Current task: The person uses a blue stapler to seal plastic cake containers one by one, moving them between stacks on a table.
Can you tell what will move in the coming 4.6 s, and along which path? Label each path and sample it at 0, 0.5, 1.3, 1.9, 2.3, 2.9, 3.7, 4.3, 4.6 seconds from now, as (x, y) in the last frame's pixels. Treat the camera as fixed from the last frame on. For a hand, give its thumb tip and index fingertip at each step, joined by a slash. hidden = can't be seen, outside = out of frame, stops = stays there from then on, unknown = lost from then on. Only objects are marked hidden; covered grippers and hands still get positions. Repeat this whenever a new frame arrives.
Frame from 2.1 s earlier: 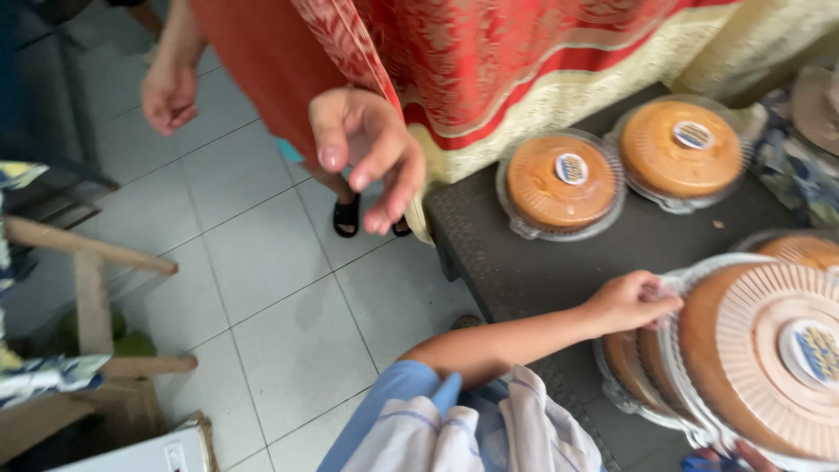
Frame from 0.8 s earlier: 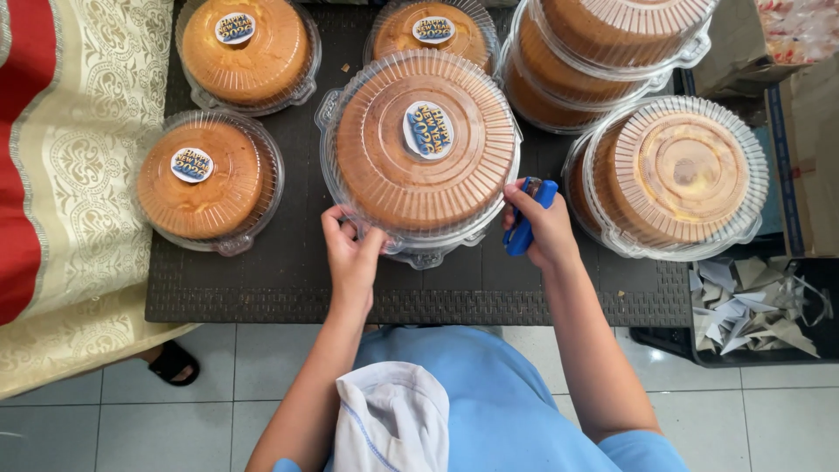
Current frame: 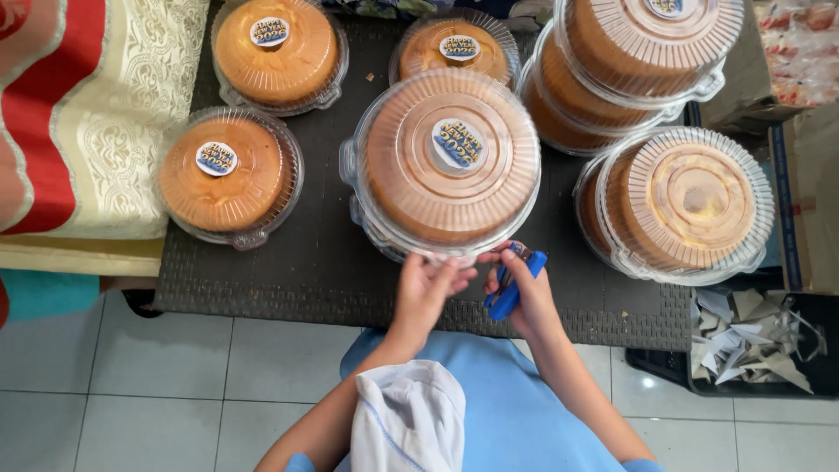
blue stapler: (516, 283) (492, 284) (533, 253) (541, 249) (543, 245) (551, 236) (559, 229) (586, 220) (566, 231)
brown cake in clear container with sticker: (446, 164) (450, 163) (452, 165) (454, 165) (454, 165) (455, 162) (469, 150) (479, 161) (464, 169)
left hand: (453, 262)/(439, 240) (348, 179)/(344, 172) (396, 237)/(387, 236) (399, 238)/(392, 230) (402, 239)/(395, 230) (406, 237)/(396, 226) (436, 245)/(450, 243) (468, 241)/(487, 244) (461, 232)/(484, 240)
right hand: (504, 251)/(496, 248) (475, 249)/(479, 255) (521, 224)/(526, 224) (529, 221)/(532, 219) (530, 219)/(531, 218) (524, 215)/(530, 218) (536, 211)/(547, 217) (582, 241)/(570, 192) (552, 192)/(550, 200)

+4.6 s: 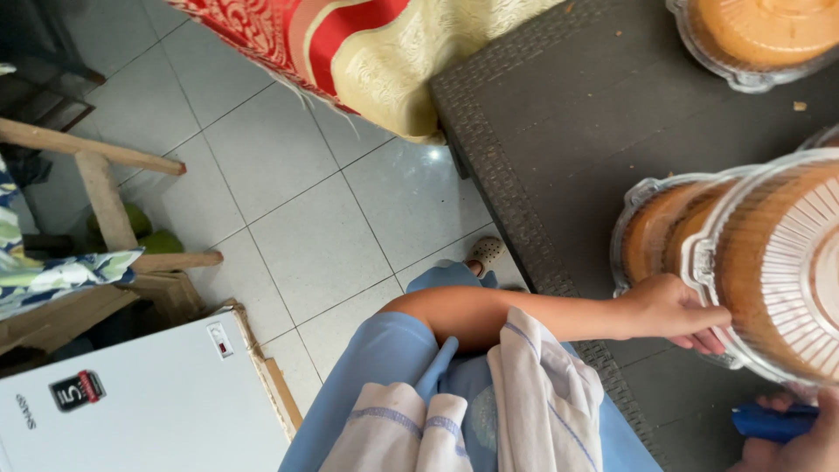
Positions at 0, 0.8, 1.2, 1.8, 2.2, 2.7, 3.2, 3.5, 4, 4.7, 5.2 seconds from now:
blue stapler: (776, 421) (690, 395) (688, 381) (679, 367) (685, 367) (666, 366) (678, 367) (670, 402) (820, 455) outside (573, 229)
brown cake in clear container with sticker: (780, 273) (833, 269) outside (837, 268) outside (825, 269) outside outside outside (822, 253) (517, 134)
left hand: (732, 321)/(728, 345) (706, 319)/(685, 341) (707, 320)/(674, 336) (706, 318)/(686, 336) (737, 364)/(682, 359) (733, 374)/(704, 374) (741, 359)/(691, 359) (713, 325)/(716, 338) (718, 153)/(719, 162) (763, 122)/(770, 131) (490, 52)/(495, 56)
right hand: (824, 387)/(806, 387) (750, 396)/(690, 350) (741, 365)/(687, 341) (732, 349)/(681, 331) (733, 348)/(686, 337) (720, 350)/(683, 337) (741, 359)/(677, 329) (731, 396)/(661, 357) outside outside (565, 195)/(565, 200)

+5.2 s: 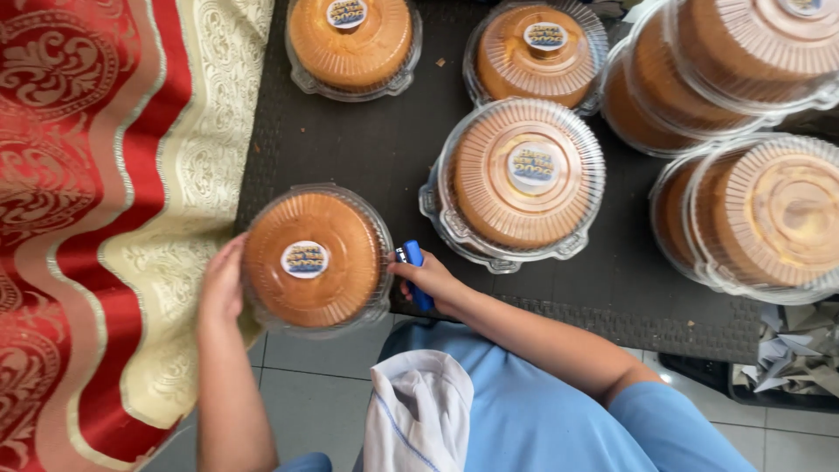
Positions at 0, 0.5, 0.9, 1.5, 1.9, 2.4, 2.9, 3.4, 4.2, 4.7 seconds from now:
blue stapler: (416, 274) (392, 242) (506, 327) (598, 277) (586, 270) (582, 263) (584, 266) (601, 263) (627, 160) (618, 277)
brown cake in clear container with sticker: (317, 260) (305, 197) stops
cracked cake in clear container with sticker: (522, 177) (522, 177) (522, 177) (513, 179) (508, 176) (510, 177) (509, 180) (515, 180) (500, 196) (511, 199)
left hand: (240, 237)/(247, 231) (264, 184)/(237, 164) (314, 197)/(290, 160) (404, 196)/(403, 182) (438, 205)/(425, 186) (449, 231)/(445, 222) (445, 233)/(438, 226) (425, 179)/(423, 172) (424, 230)/(426, 222) (432, 234)/(435, 230)
right hand: (385, 265)/(391, 263) (376, 257)/(373, 230) (484, 333)/(484, 331) (587, 242)/(579, 243) (562, 243)/(564, 248) (560, 244)/(569, 246) (557, 250)/(568, 250) (576, 236)/(579, 241) (600, 143)/(602, 139) (599, 252)/(592, 244)

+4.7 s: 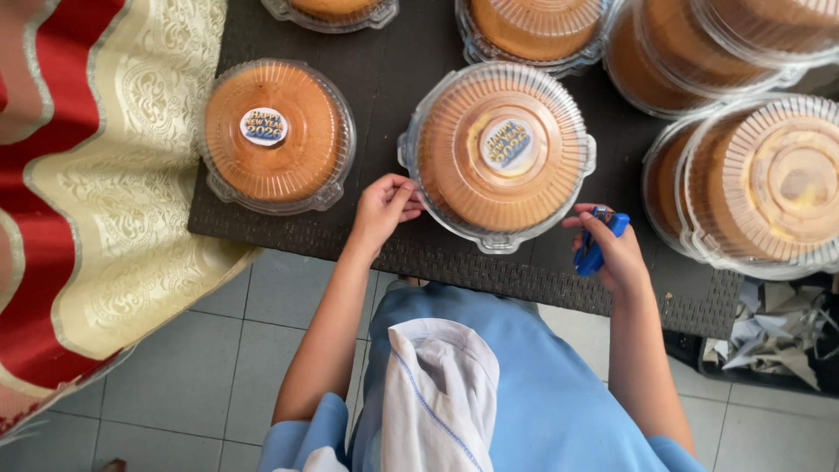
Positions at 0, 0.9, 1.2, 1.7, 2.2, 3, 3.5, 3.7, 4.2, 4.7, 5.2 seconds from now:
blue stapler: (600, 243) (593, 244) (598, 243) (579, 257) (530, 275) (525, 267) (519, 272) (531, 286) (639, 245) (587, 198) (559, 248)
cracked cake in clear container with sticker: (498, 152) (505, 153) (502, 153) (503, 152) (510, 142) (506, 143) (508, 143) (507, 140) (457, 160) (496, 139) (499, 132)
left hand: (410, 183)/(413, 180) (426, 196)/(427, 194) (491, 256)/(491, 249) (425, 192)/(431, 192) (509, 234)/(505, 232) (523, 240)/(521, 244) (527, 237)/(529, 241) (502, 233)/(510, 232) (376, 156)/(386, 178) (477, 45)/(469, 31) (505, 223)/(507, 221)
right hand: (583, 214)/(578, 206) (577, 215)/(572, 209) (580, 214)/(575, 206) (568, 224)/(555, 219) (559, 244)/(523, 246) (527, 230)/(515, 245) (519, 234)/(507, 251) (517, 251)/(508, 274) (630, 208)/(606, 223) (568, 177)/(572, 172) (581, 209)/(534, 229)

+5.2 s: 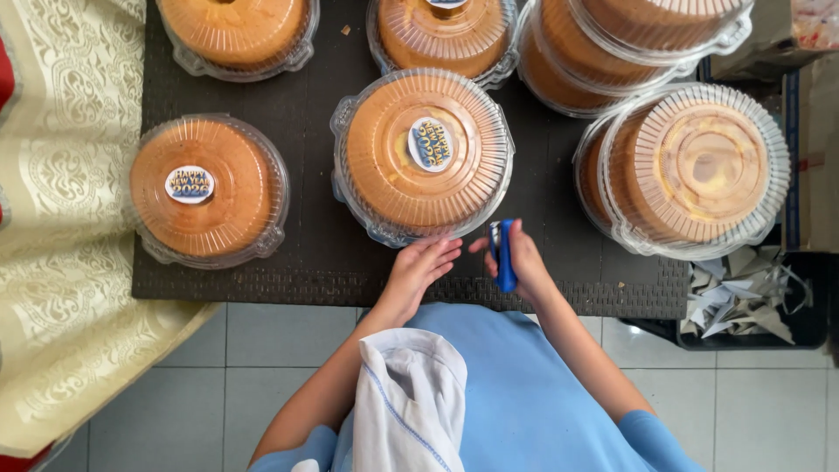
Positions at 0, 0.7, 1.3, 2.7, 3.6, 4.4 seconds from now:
blue stapler: (503, 254) (483, 254) (475, 265) (428, 224) (533, 231) (509, 257)
cracked cake in clear container with sticker: (423, 152) (425, 151) (424, 156) (316, 174) (171, 186) (171, 186)
smooth golden cake in clear container with sticker: hidden hidden hidden (384, 158) (384, 158) (442, 183)
left hand: (445, 239)/(451, 236) (452, 231)/(455, 230) (488, 231)/(483, 232) (246, 171)/(232, 164) (93, 211)/(46, 199) (393, 235)/(385, 222)
right hand: (517, 214)/(478, 239) (473, 224)/(461, 234) (458, 225)/(454, 237) (438, 186)/(417, 191) (516, 209)/(519, 206) (488, 237)/(496, 242)

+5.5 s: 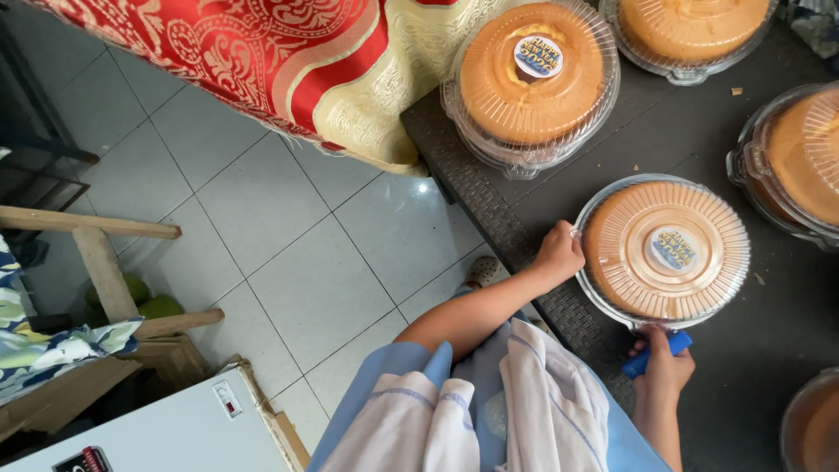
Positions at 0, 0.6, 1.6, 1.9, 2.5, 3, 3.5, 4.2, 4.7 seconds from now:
blue stapler: (657, 354) (661, 357) (593, 345) (578, 331) (609, 366) (683, 383) (724, 332) (586, 340) (580, 330)
left hand: (576, 240)/(572, 237) (583, 251)/(579, 254) (591, 298)/(586, 296) (585, 289)/(581, 292) (590, 200)/(590, 200) (595, 191)/(597, 192) (586, 211)/(580, 215) (590, 285)/(586, 287) (593, 295)/(590, 298)
right hand: (649, 323)/(655, 328) (644, 329)/(656, 332) (623, 322)/(596, 317) (598, 311)/(584, 306) (610, 339)/(601, 329) (727, 360)/(710, 343) (729, 294)/(727, 295) (621, 318)/(587, 312) (602, 306)/(585, 308)

